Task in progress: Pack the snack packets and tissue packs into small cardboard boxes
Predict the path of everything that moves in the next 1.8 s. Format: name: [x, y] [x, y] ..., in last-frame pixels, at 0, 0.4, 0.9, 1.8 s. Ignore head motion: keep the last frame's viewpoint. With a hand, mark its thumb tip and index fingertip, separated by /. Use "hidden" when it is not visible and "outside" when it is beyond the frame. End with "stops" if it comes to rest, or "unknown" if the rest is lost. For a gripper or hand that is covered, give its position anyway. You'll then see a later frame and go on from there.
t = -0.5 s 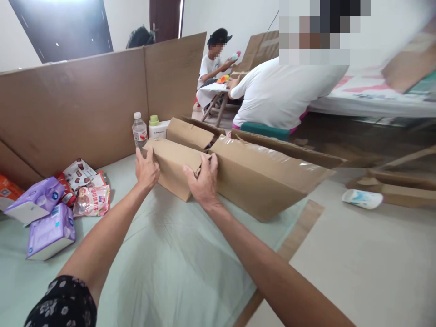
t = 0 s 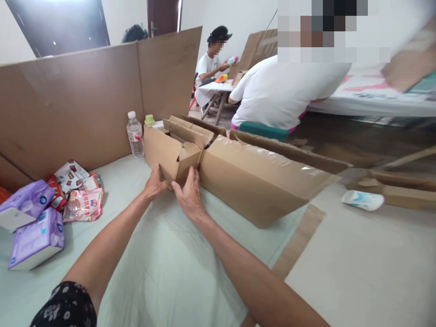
left hand: [173, 177]/[169, 168] [186, 264]/[183, 237] outside outside
right hand: [175, 181]/[190, 166] [173, 193]/[178, 183] [164, 242]/[165, 228] [128, 297]/[120, 277]

